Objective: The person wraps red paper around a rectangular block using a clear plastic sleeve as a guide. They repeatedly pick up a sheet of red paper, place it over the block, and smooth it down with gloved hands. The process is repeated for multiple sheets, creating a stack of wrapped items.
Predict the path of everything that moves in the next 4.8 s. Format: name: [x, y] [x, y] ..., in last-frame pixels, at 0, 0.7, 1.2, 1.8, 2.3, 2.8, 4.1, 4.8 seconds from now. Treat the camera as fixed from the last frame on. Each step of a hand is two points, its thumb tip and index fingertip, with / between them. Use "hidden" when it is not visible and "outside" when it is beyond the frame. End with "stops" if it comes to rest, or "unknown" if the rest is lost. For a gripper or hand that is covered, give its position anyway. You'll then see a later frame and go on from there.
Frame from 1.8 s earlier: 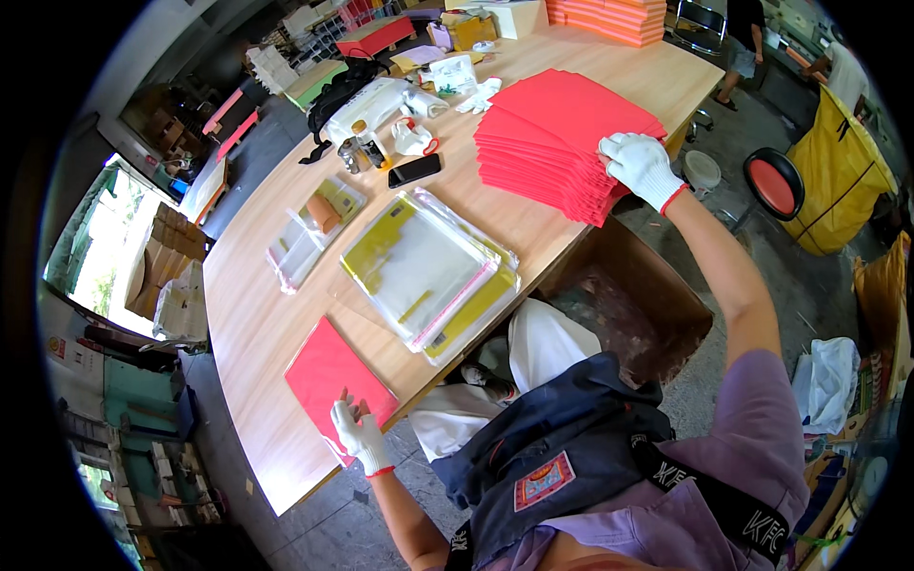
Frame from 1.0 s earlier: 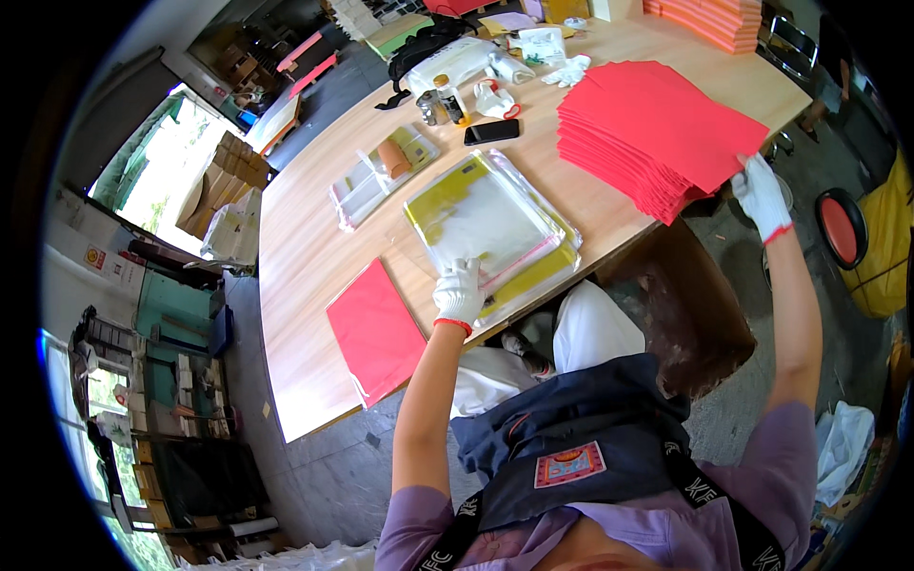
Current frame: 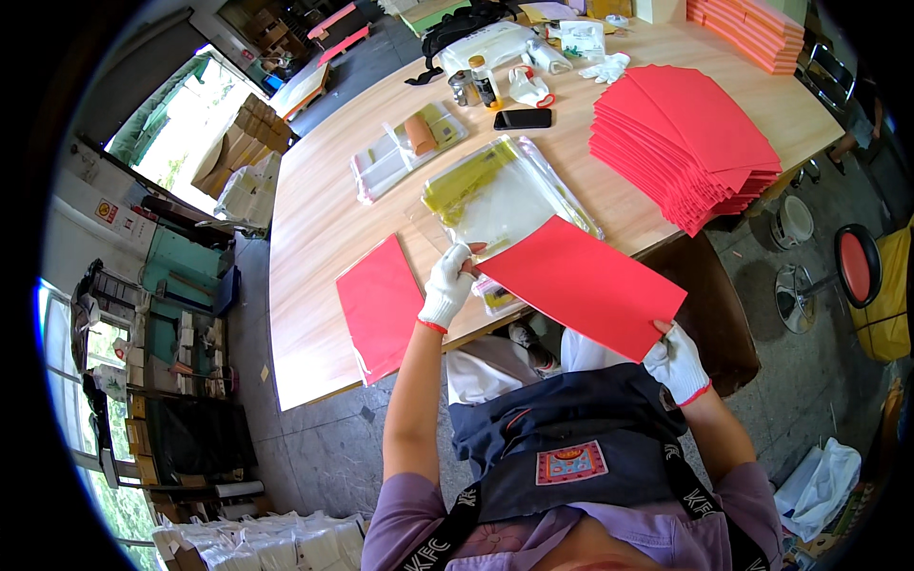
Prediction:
red paper sheet: [583, 284] [571, 303] [516, 240] [516, 238] [513, 254] [506, 269] [388, 303] [385, 308]
red paper sheet: [707, 120] [707, 120] [707, 120] [707, 120] [707, 120] [707, 120] [712, 124] [699, 87]
clear plastic sleeve: [497, 214] [502, 241] [512, 241] [514, 239] [512, 254] [506, 269] [388, 303] [385, 308]
left hand: [468, 261]/[481, 249] [558, 292]/[557, 280] [537, 324]/[543, 324] [507, 327]/[515, 330] [490, 352]/[488, 343] [488, 346]/[486, 343] [372, 345]/[356, 331] [502, 274]/[499, 265]
right hand: [661, 318]/[653, 316] [635, 344]/[625, 338] [563, 315]/[551, 312] [523, 333]/[526, 328] [698, 344]/[701, 334] [586, 297]/[600, 299] [770, 178]/[765, 175] [741, 117]/[737, 118]

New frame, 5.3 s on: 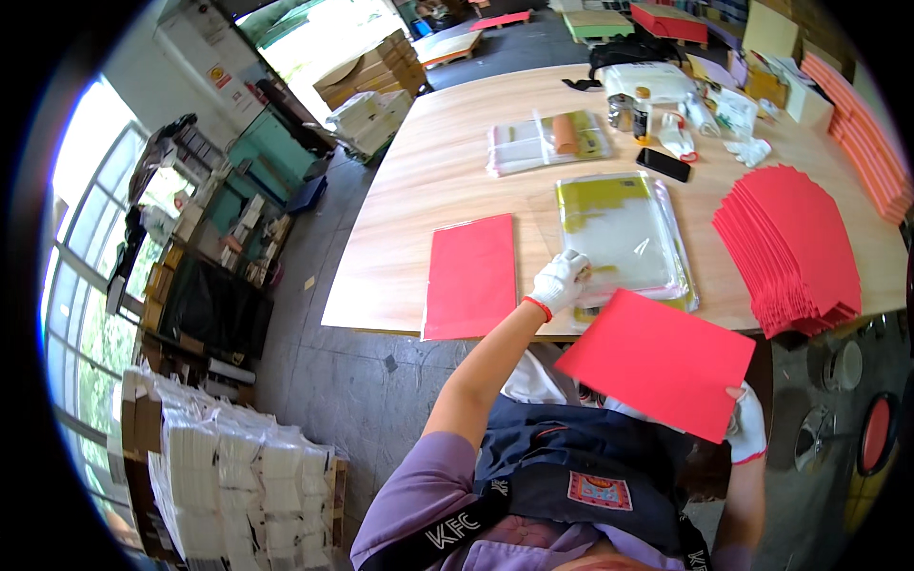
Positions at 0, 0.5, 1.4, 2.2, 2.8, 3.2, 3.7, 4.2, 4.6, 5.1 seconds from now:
red paper sheet: [658, 363] [674, 332] [655, 345] [611, 271] [606, 280] [603, 280] [589, 295] [476, 276] stops
clear plastic sleeve: [617, 237] [604, 235] [607, 259] [611, 270] [606, 279] [605, 280] [590, 294] [476, 276] stops
left hand: [584, 276]/[586, 268] [584, 273]/[603, 264] [633, 323]/[631, 308] [572, 352]/[577, 355] [557, 359]/[558, 361] [556, 359]/[562, 353] [537, 351]/[535, 340] [424, 319]/[425, 306] [422, 330]/[414, 312] [552, 286]/[557, 264]
right hand: [730, 387]/[719, 371] [726, 390]/[720, 374] [697, 403]/[691, 393] [604, 359]/[602, 354] [745, 401]/[743, 396] [690, 390]/[697, 378] [646, 350]/[653, 361] [528, 316]/[531, 326] [648, 341]/[637, 346] [857, 305]/[846, 306]

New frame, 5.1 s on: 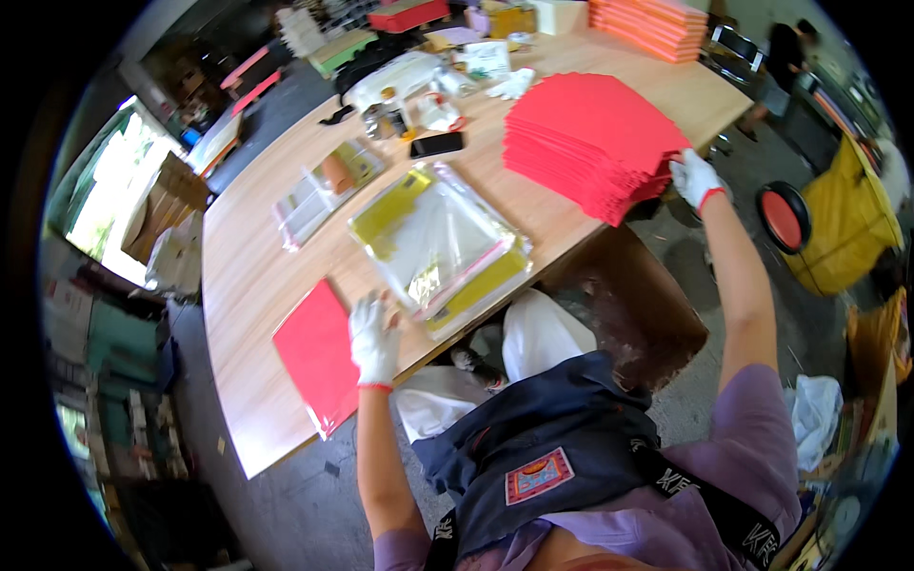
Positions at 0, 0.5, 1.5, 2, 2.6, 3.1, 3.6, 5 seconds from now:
red paper sheet: [618, 124] [624, 97] [516, 281] [506, 312] [441, 272] [440, 270] [444, 280] [328, 353]
clear plastic sleeve: [433, 240] [431, 234] [421, 235] [423, 265] [441, 272] [439, 270] [443, 280] [327, 353]
left hand: [394, 318]/[385, 297] [422, 291]/[416, 280] [405, 291]/[416, 277] [458, 307]/[434, 301] [492, 347]/[496, 339] [452, 362]/[458, 364] [444, 382]/[442, 377] [322, 432]/[309, 418]
right hand: [687, 146]/[676, 154] [670, 115]/[662, 116] [602, 295]/[593, 291] [591, 323]/[577, 321] [514, 331]/[498, 328] [465, 366]/[467, 357] [647, 323]/[646, 317] [406, 360]/[412, 357]

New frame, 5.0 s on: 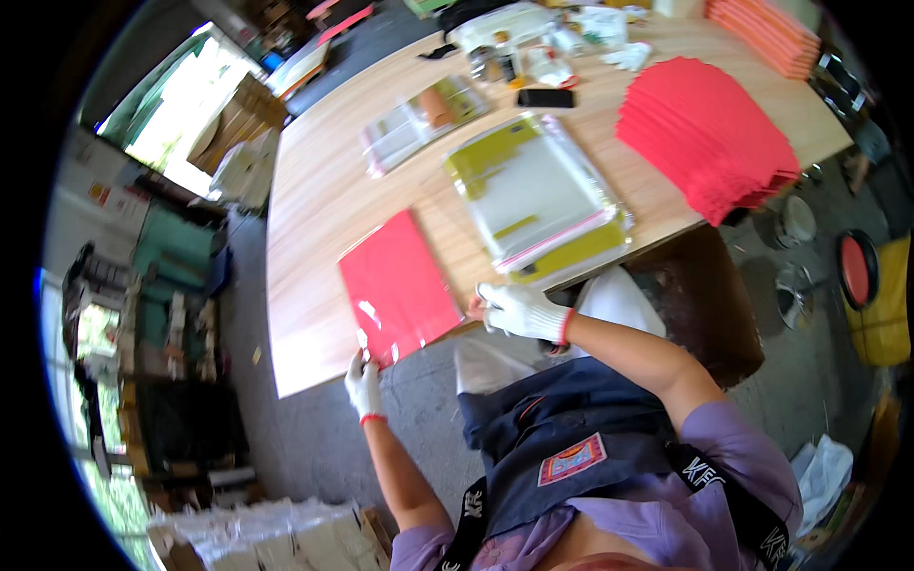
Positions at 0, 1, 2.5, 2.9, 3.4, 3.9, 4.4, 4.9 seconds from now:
red paper sheet: [731, 118] [752, 164] [615, 291] [549, 226] [538, 222] [535, 232] [539, 232] [508, 264]
clear plastic sleeve: [530, 193] [539, 191] [528, 212] [551, 226] [540, 222] [536, 231] [541, 232] [509, 264]
left hand: [372, 364]/[362, 347] [514, 260]/[510, 243] [551, 261]/[539, 249] [579, 303]/[583, 296] [523, 316]/[528, 318] [515, 328]/[518, 332] [518, 329]/[517, 323] [464, 336]/[455, 316]
right hand: [484, 310]/[490, 308] [787, 193]/[780, 190] [680, 329]/[667, 321] [612, 286]/[601, 278] [544, 318]/[546, 309] [696, 269]/[698, 273] [625, 295]/[620, 274] [579, 301]/[580, 302]

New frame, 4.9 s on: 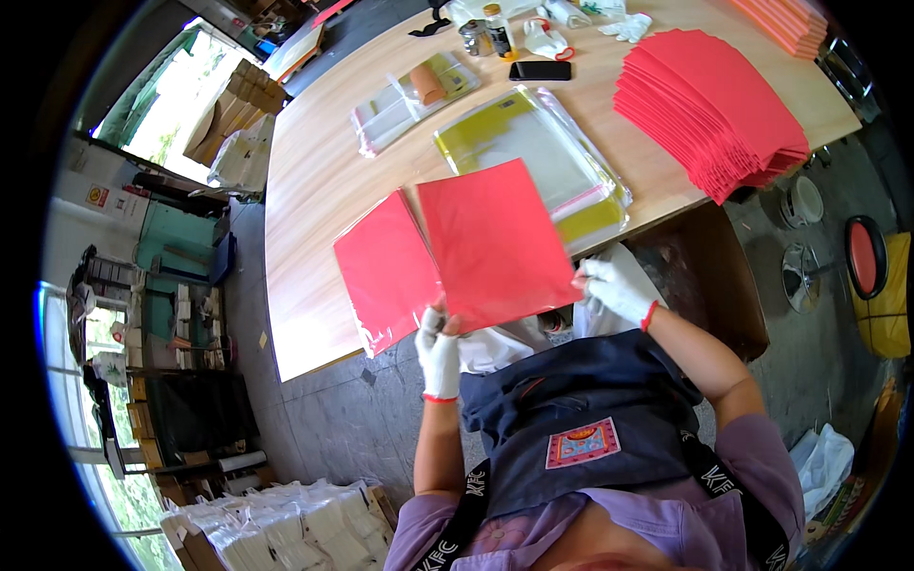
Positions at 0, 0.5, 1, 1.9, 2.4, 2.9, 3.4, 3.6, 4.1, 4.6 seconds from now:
red paper sheet: [496, 244] [388, 268] [396, 265] stops
red paper sheet: [737, 90] [737, 90] [745, 99] [691, 115] [616, 243] [610, 248] [565, 240] [530, 199] [526, 199] [552, 200]
clear plastic sleeve: [496, 244] [388, 268] [396, 265] stops
clear plastic sleeve: [528, 153] [528, 153] [528, 153] [523, 165] [524, 161] [523, 164] [530, 200] [531, 199] [525, 201] [551, 201]
left hand: [453, 318]/[445, 298] [373, 342]/[361, 326] [374, 307]/[357, 289] [482, 220]/[488, 210] [475, 221]/[484, 208] [503, 229]/[476, 205] [559, 274]/[567, 271] [565, 278]/[571, 275] [517, 294]/[525, 295] [504, 311]/[507, 311]
right hand: [572, 280]/[573, 281] [451, 287]/[460, 277] [777, 163]/[768, 163] [758, 163]/[753, 155] [678, 288]/[671, 277] [663, 303]/[653, 292] [603, 294]/[596, 288] [583, 265]/[570, 256] [534, 296]/[539, 290] [702, 278]/[701, 274]

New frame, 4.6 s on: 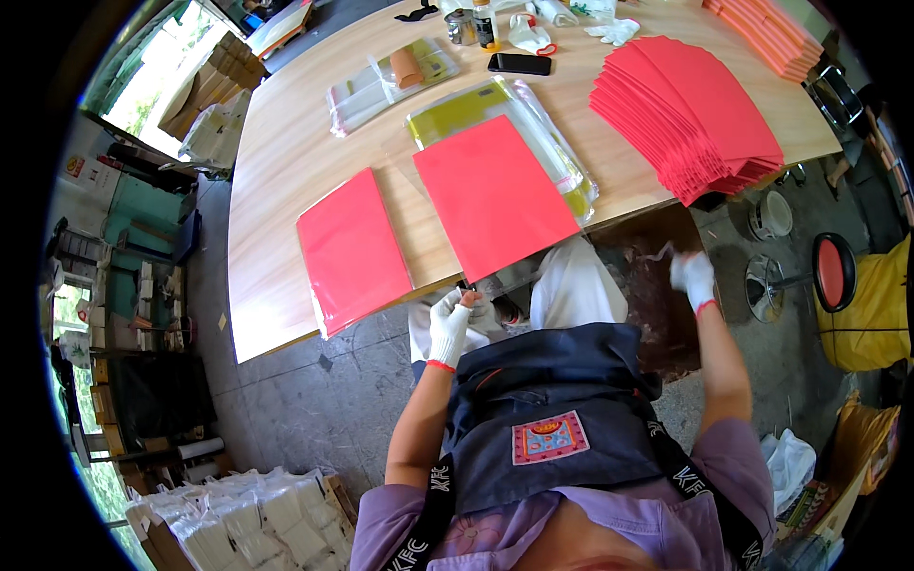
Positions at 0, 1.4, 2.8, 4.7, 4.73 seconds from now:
red paper sheet: [494, 196] [329, 261] stops
red paper sheet: [714, 96] [714, 96] [692, 88] [553, 251] [551, 251]
clear plastic sleeve: [494, 196] [329, 261] stops
clear plastic sleeve: hidden [466, 160] [471, 163] [459, 181] [459, 182]
left hand: [445, 306]/[448, 306] [308, 340]/[296, 328] [442, 230]/[438, 215] [490, 236]/[484, 227] [493, 240]/[487, 231]
right hand: [642, 273]/[641, 270] [383, 291]/[395, 289] [729, 116]/[718, 118] [604, 300]/[592, 294] [601, 300]/[590, 293]

